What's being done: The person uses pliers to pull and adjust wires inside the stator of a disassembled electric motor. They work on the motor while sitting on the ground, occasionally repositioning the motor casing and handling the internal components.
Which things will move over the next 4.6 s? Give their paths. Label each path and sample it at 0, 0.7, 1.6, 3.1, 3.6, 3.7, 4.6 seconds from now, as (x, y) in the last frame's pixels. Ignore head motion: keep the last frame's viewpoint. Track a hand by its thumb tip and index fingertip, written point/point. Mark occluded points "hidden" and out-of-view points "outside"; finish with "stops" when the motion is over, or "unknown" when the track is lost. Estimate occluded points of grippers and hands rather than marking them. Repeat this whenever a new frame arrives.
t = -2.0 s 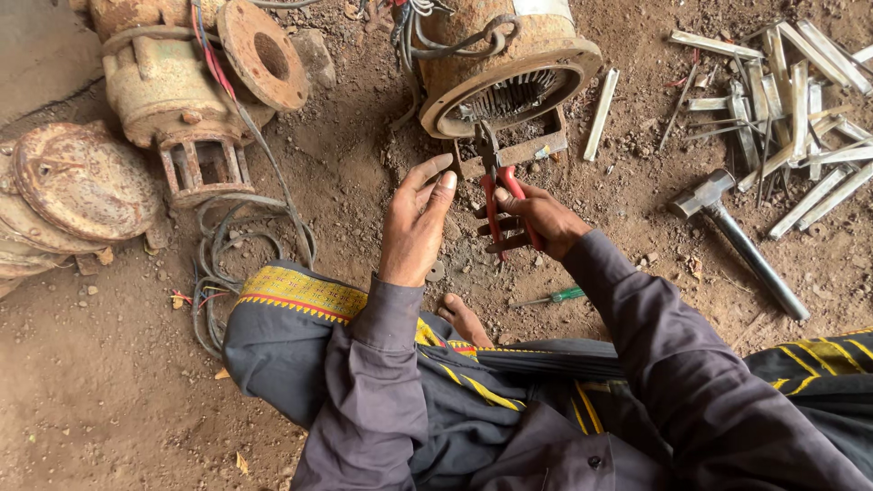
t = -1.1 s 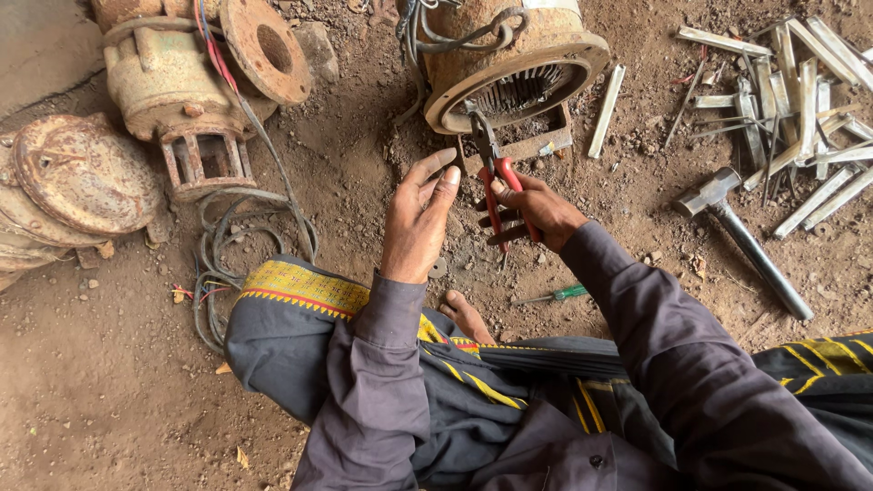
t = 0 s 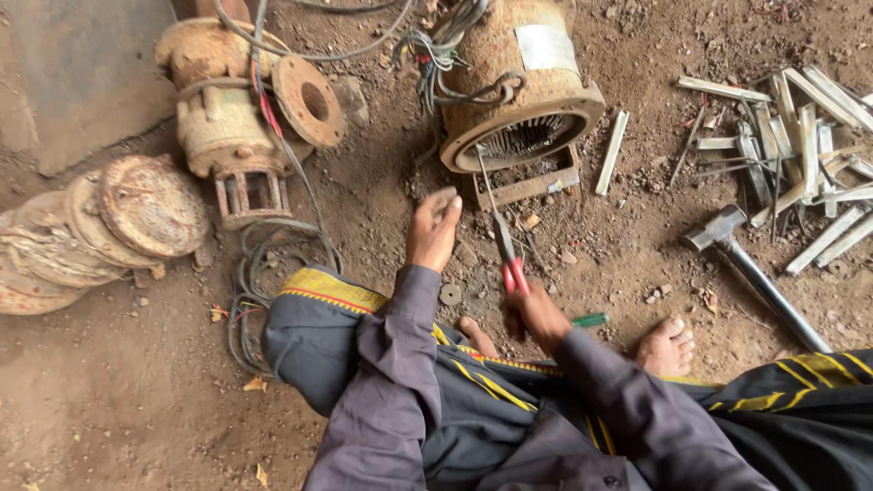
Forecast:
red-handled pliers: (510, 263) (732, 254) (551, 223) (573, 183) (569, 175) stops
thin stator wire piece: (486, 180) (772, 163) hidden hidden hidden hidden hidden
left hand: (457, 199)/(453, 189) (468, 216)/(467, 199) (464, 212)/(464, 198) (457, 211)/(458, 196) (458, 210)/(459, 195) (459, 210)/(459, 195) (460, 198)/(443, 177)
right hand: (506, 282)/(507, 291) (709, 266)/(706, 262) (552, 254)/(546, 233) (575, 208)/(574, 188) (574, 204)/(573, 195) (569, 194)/(581, 196) (570, 208)/(589, 195)

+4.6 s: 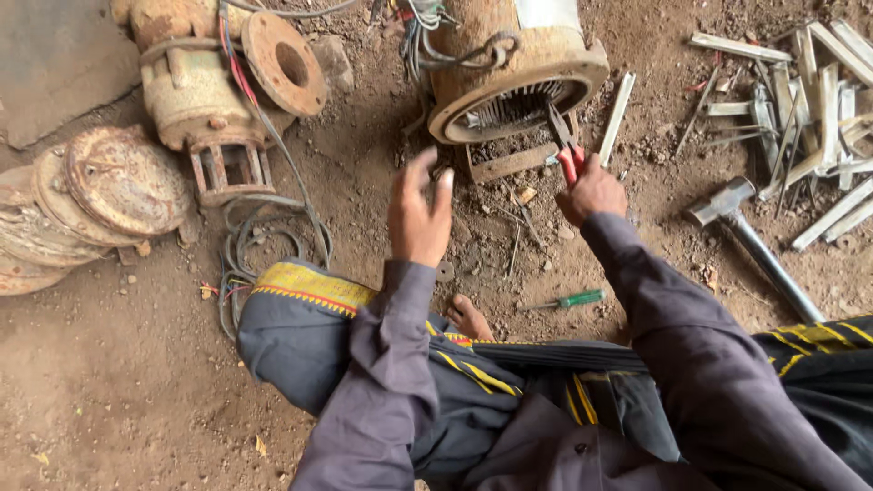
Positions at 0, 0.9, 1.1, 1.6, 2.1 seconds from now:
red-handled pliers: (566, 147) (605, 298) (641, 323) (609, 349) (586, 306)
left hand: (450, 173)/(431, 150) (528, 42)/(523, 34) (553, 42)/(541, 5) (572, 229)/(582, 226) (472, 73)/(457, 40)
right hand: (568, 181)/(589, 165) (606, 364)/(595, 335) (648, 406)/(610, 349) (628, 427)/(561, 341) (594, 357)/(573, 311)

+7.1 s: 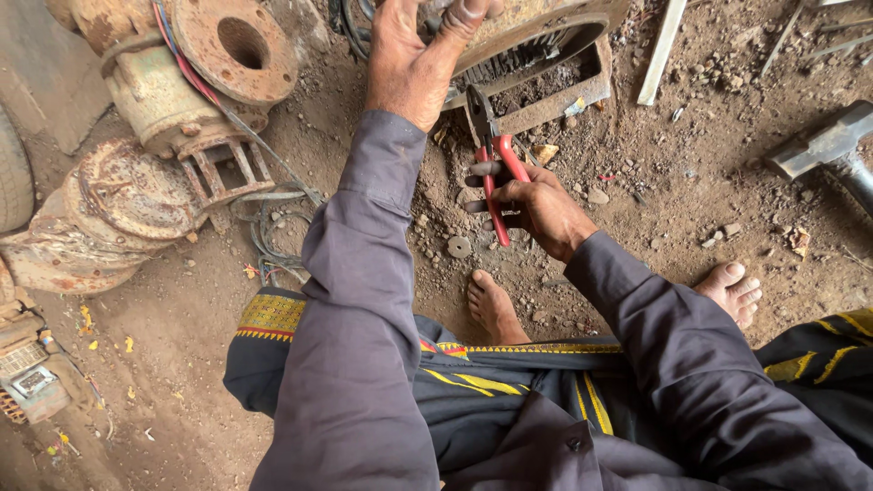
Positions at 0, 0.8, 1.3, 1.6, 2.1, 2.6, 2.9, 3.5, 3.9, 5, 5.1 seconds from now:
red-handled pliers: (492, 150) (495, 145) (498, 164) (505, 222) (608, 244) outside (723, 203) (506, 182) (496, 161) (469, 141) (466, 138)
thin stator wire piece: hidden (468, 84) (470, 90) (467, 147) (608, 135) hidden hidden hidden hidden hidden hidden
right hand: (501, 192)/(479, 170) (484, 179)/(486, 176) (495, 205)/(493, 189) (503, 254)/(499, 247) (599, 280)/(590, 258) (814, 221)/(820, 159) (691, 251)/(677, 202) (505, 220)/(491, 209) (489, 200)/(473, 183) (449, 178)/(452, 188) (446, 172)/(450, 185)

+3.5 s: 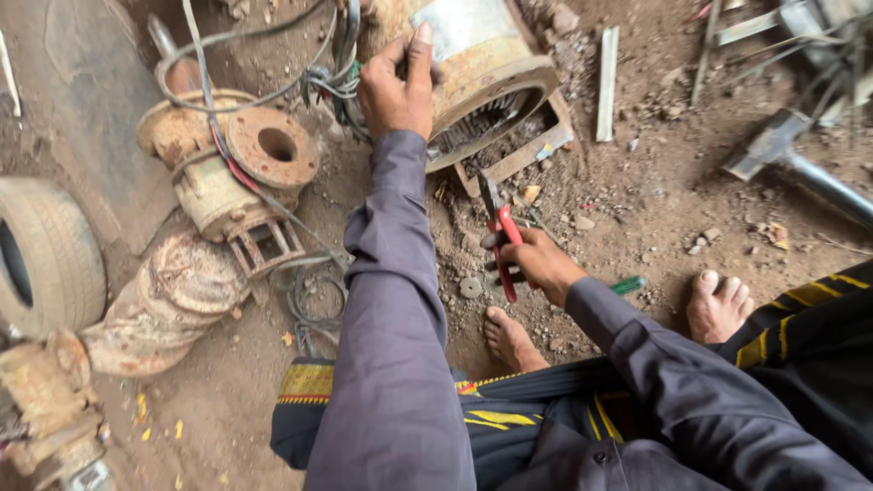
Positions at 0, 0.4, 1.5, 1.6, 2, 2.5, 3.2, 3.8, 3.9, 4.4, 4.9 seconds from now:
red-handled pliers: (498, 221) (486, 204) (461, 192) (458, 189) (476, 193) (493, 214) (476, 210) (473, 197) (476, 196) (484, 193) (489, 189)
left hand: (424, 33)/(431, 51) (407, 45)/(417, 55) (406, 47)/(422, 69) (406, 45)/(424, 68) (405, 45)/(420, 65) (410, 52)/(418, 58) (408, 46)/(423, 64) (407, 45)/(424, 68) (408, 45)/(424, 68) (409, 45)/(416, 54) (364, 148)/(360, 127)
right hand: (502, 254)/(490, 246) (485, 238)/(470, 226) (447, 223)/(452, 232) (445, 219)/(450, 230) (466, 217)/(468, 214) (490, 239)/(484, 223) (473, 247)/(463, 226) (467, 232)/(458, 214) (468, 231)/(466, 213) (477, 234)/(478, 226) (487, 225)/(495, 225)

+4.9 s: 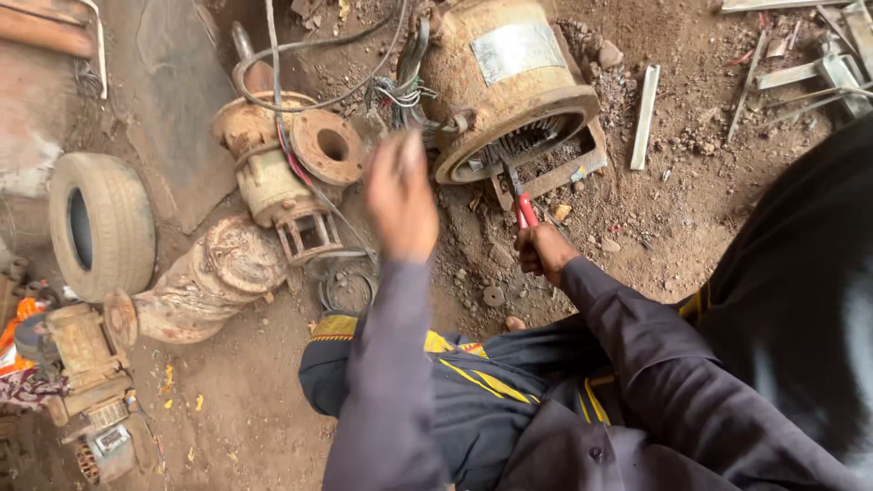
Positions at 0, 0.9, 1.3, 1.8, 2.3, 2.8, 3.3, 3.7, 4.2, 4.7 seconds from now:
red-handled pliers: (522, 203) (528, 211) (532, 221) (536, 230) (539, 228) (537, 250) (518, 227) (514, 214) (509, 208) (509, 205)
thin stator wire piece: (502, 153) (504, 161) (505, 164) (508, 171) (510, 171) (507, 164) (507, 164) (507, 164) (507, 164) (504, 155)
left hand: (417, 153)/(415, 134) (331, 416)/(365, 400) (339, 404)/(370, 390) (340, 404)/(371, 390) (346, 410)/(379, 394) (349, 421)/(381, 405) (348, 421)/(381, 406) (348, 418)/(382, 405) stops
right hand: (517, 237)/(525, 238) (525, 250)/(526, 250) (529, 257)/(532, 254) (534, 273)/(538, 265) (535, 270)/(527, 253) (531, 274)/(525, 281) (514, 250)/(505, 247) (508, 236)/(500, 237) (501, 230)/(498, 235) (499, 227)/(495, 229)

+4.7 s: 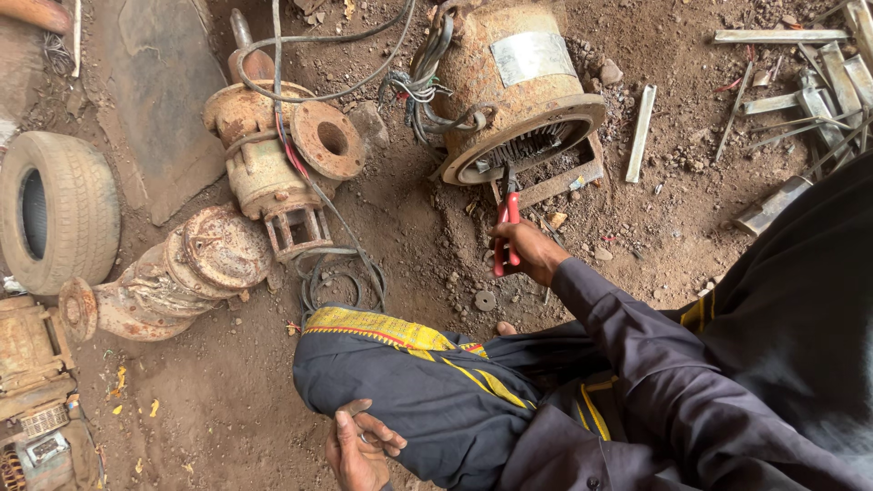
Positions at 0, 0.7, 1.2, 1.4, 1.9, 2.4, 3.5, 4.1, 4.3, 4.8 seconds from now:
red-handled pliers: (507, 209) (513, 211) (521, 223) (526, 230) (521, 230) (515, 214) (520, 219) (512, 214) (503, 221) (508, 212)
thin stator wire piece: (506, 160) (509, 164) (511, 167) (510, 168) (510, 168) (510, 160) hidden (517, 166) (516, 182) (518, 187)
right hand: (497, 230)/(492, 232) (505, 235)/(502, 238) (510, 253)/(511, 253) (515, 259)/(515, 256) (511, 261)/(518, 237) (504, 244)/(505, 240) (510, 247)/(513, 241) (496, 245)/(500, 234) (494, 245)/(500, 236) (498, 235)/(499, 220)

